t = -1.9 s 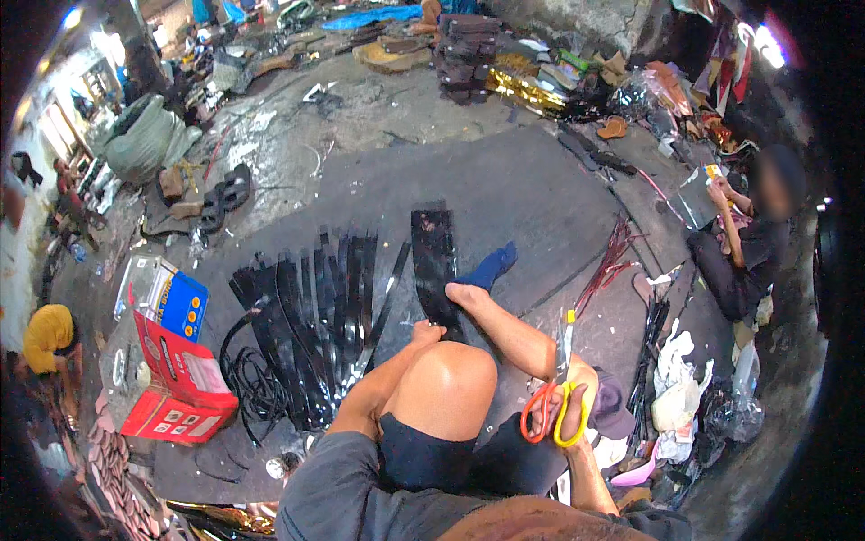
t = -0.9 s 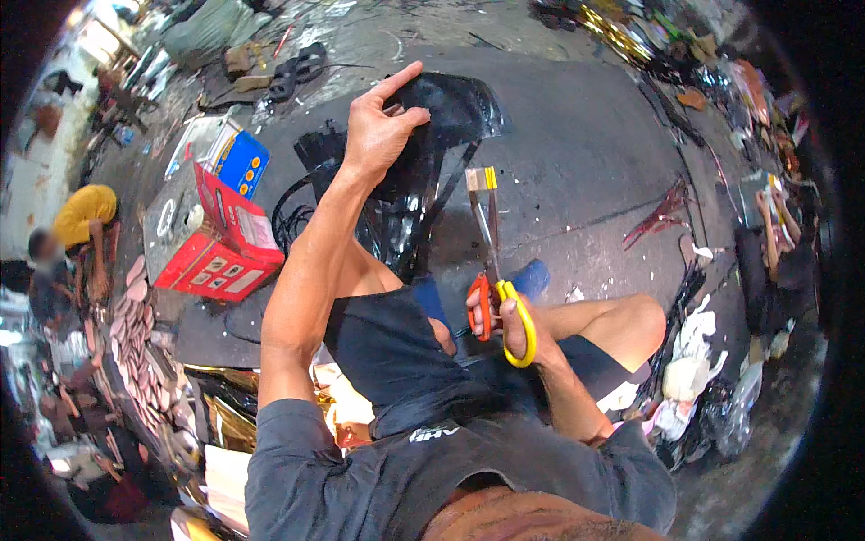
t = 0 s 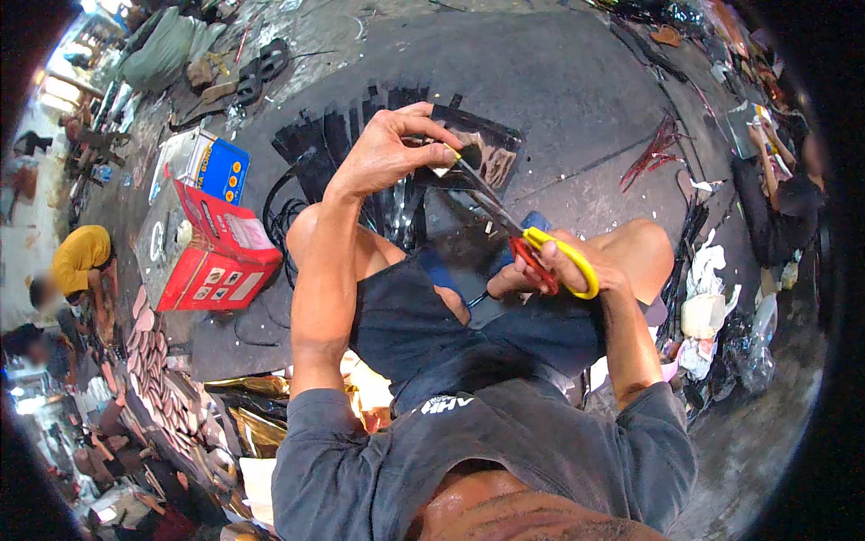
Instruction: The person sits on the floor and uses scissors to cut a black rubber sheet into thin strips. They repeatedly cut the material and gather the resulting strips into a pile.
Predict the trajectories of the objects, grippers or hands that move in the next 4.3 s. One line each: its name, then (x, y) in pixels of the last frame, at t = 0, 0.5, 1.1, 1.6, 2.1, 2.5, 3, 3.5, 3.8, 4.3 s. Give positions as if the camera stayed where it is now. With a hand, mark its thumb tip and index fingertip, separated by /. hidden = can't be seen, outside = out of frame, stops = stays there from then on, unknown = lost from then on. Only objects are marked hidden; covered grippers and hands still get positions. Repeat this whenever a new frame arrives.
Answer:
scissors with red and yellow handles: (524, 239) (566, 205) (523, 90) (634, 203) (681, 182) (488, 203) (482, 181) (492, 181) stops
glossy black rubber sheet: (476, 151) (452, 103) (497, 147) (479, 104) (465, 51) (427, 63) (458, 77) (470, 80) (474, 76) (477, 86)
left hand: (453, 157)/(456, 146) (421, 98)/(421, 98) (489, 108)/(496, 116) (448, 96)/(445, 75) (447, 64)/(443, 17) (417, 88)/(401, 35) (440, 99)/(423, 41) (454, 102)/(441, 43) (455, 102)/(442, 40) (460, 121)/(436, 38)
right hand: (534, 248)/(528, 273) (541, 232)/(552, 245) (509, 121)/(528, 126) (636, 210)/(641, 217) (673, 185)/(657, 190) (516, 220)/(474, 231) (476, 211)/(472, 202) (487, 214)/(478, 202) (497, 208)/(487, 213) (484, 212)/(486, 214)

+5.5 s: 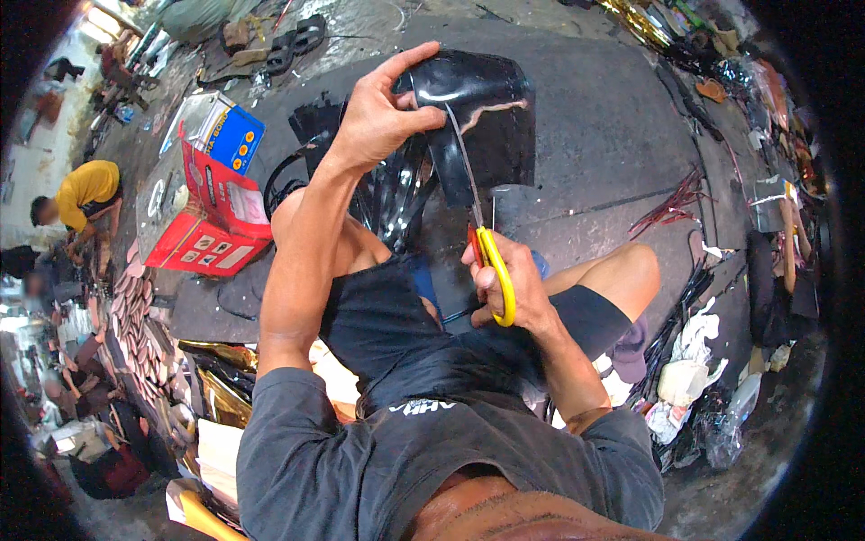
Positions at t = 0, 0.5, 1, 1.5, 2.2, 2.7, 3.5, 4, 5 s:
scissors with red and yellow handles: (481, 233) (487, 222) (488, 200) (481, 224) (484, 217) (480, 234) (481, 218) (469, 229) (467, 234)
glossy black rubber sheet: (484, 111) (495, 113) (507, 107) (471, 112) (491, 116) (474, 126) (494, 113) (468, 127) (453, 93)
left hand: (444, 121)/(443, 55) (459, 132)/(454, 52) (466, 144)/(456, 47) (437, 103)/(424, 35) (460, 134)/(457, 50) (432, 121)/(427, 49) (457, 144)/(441, 40) (427, 125)/(418, 47) (419, 113)/(408, 25)
right hand: (468, 276)/(474, 264) (484, 263)/(474, 254) (490, 241)/(472, 220) (481, 262)/(481, 257) (471, 256)/(475, 251) (468, 277)/(479, 271) (484, 263)/(472, 248) (463, 265)/(470, 263) (462, 287)/(467, 264)

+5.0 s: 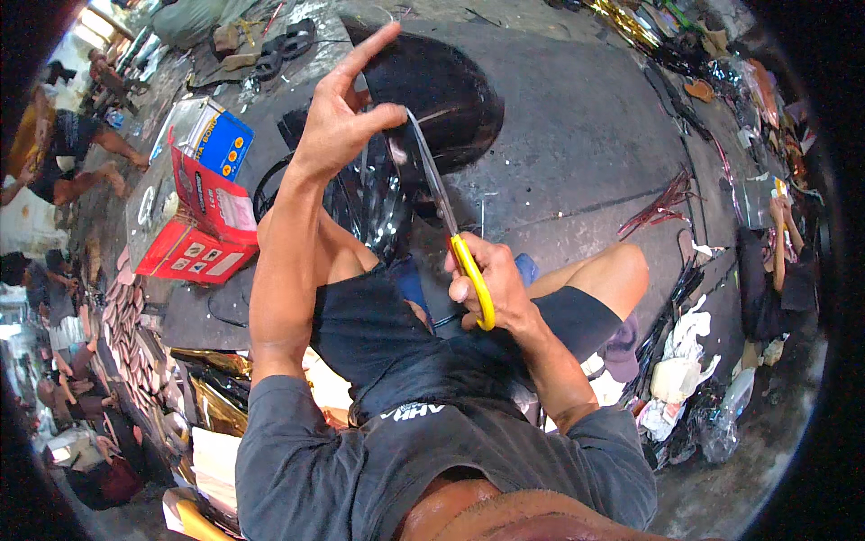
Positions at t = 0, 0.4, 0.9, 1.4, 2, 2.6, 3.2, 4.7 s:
scissors with red and yellow handles: (457, 239) (462, 220) (463, 231) (466, 213) (467, 216) (468, 213) (479, 192) (590, 189)
glossy black rubber sheet: (442, 99) (487, 108) (450, 85) (474, 107) (478, 104) (466, 99) (508, 124) (490, 190)
left hand: (408, 119)/(398, 30) (440, 145)/(438, 53) (426, 119)/(421, 46) (442, 144)/(439, 60) (447, 130)/(438, 50) (439, 118)/(433, 57) (464, 140)/(463, 82) (455, 257)/(449, 239)
right hand: (453, 292)/(457, 268) (454, 279)/(452, 242) (443, 274)/(461, 267) (456, 255)/(456, 246) (449, 252)/(455, 246) (456, 250)/(463, 248) (463, 226)/(465, 224) (611, 182)/(570, 202)

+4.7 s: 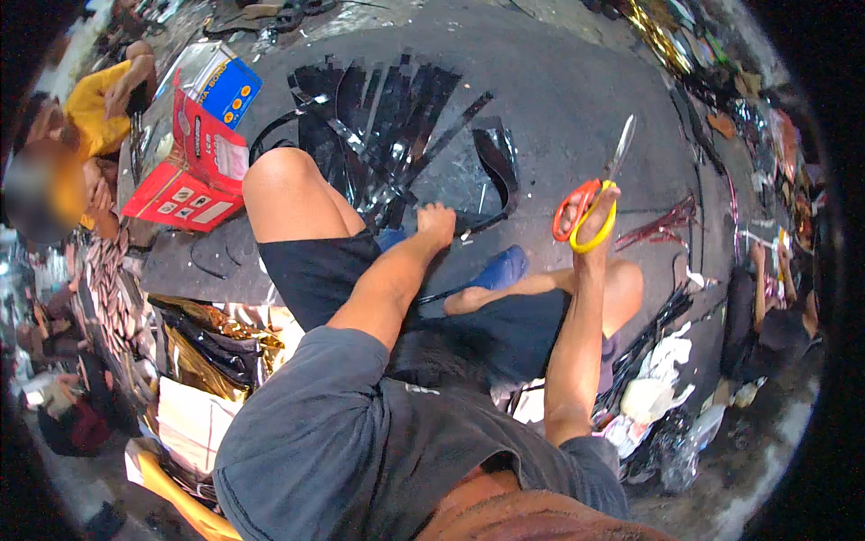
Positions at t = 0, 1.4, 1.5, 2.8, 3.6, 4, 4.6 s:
scissors with red and yellow handles: (601, 193) (446, 196) (446, 194) (488, 226) (491, 210) stops
glossy black rubber sheet: (497, 176) (447, 83) (448, 82) (491, 94) (514, 118) (510, 135) (526, 111)
left hand: (450, 237)/(448, 217) (421, 105)/(432, 45) (419, 103)/(431, 42) (459, 87)/(464, 27) (478, 124)/(497, 47) (469, 99)/(464, 59) (488, 116)/(493, 42)
right hand: (624, 192)/(578, 203) (424, 239)/(439, 218) (424, 238)/(438, 215) (468, 257)/(475, 262) (476, 242)/(475, 243) (475, 241)/(478, 253) (492, 240)/(475, 236)

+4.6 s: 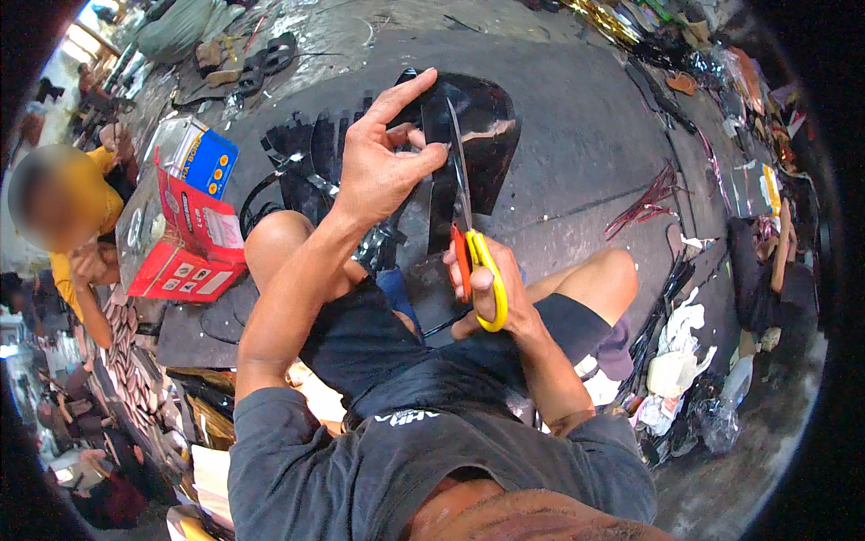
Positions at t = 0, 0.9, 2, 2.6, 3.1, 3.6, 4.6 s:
scissors with red and yellow handles: (468, 234) (467, 250) (467, 233) (453, 230) (466, 230) (452, 201) (448, 204)
glossy black rubber sheet: (476, 138) (450, 145) (465, 141) (462, 129) (454, 121) (439, 78) (441, 79)
left hand: (442, 151)/(431, 79) (419, 132)/(409, 75) (443, 170)/(431, 80) (427, 156)/(421, 76) (431, 148)/(419, 74) (413, 97)/(398, 19) (409, 120)/(388, 32)
right hand: (470, 269)/(457, 265) (461, 278)/(467, 283) (474, 274)/(456, 267) (455, 279)/(445, 259) (464, 252)/(461, 262) (439, 240)/(447, 242) (440, 256)/(440, 237)

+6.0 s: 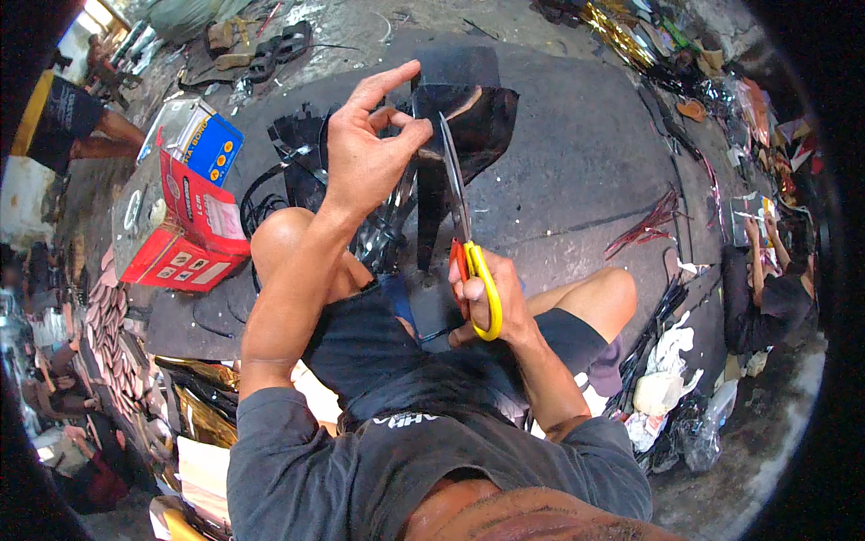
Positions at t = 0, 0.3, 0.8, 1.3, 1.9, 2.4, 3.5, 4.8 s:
scissors with red and yellow handles: (468, 246) (468, 216) (475, 208) (544, 220) (557, 260) (545, 173) (490, 302) (499, 293)
glossy black rubber sheet: (470, 115) (489, 120) (497, 129) (431, 253) (418, 223) (481, 161) (581, 196) (544, 226)
long black rubber strip: hidden hidden (433, 232) (322, 140) (345, 210) hidden hidden hidden
left hand: (431, 131)/(425, 74) (445, 147)/(451, 96) (451, 156)/(457, 105) (271, 61)/(269, 40) (452, 278)/(453, 270) (510, 113)/(505, 128) (500, 184)/(509, 127) (498, 223)/(500, 142)
right hand: (451, 281)/(459, 280) (460, 262)/(454, 242) (476, 251)/(455, 237) (568, 258)/(517, 249) (531, 269)/(543, 280) (502, 190)/(524, 180) (469, 342)/(472, 315) (484, 329)/(483, 312)

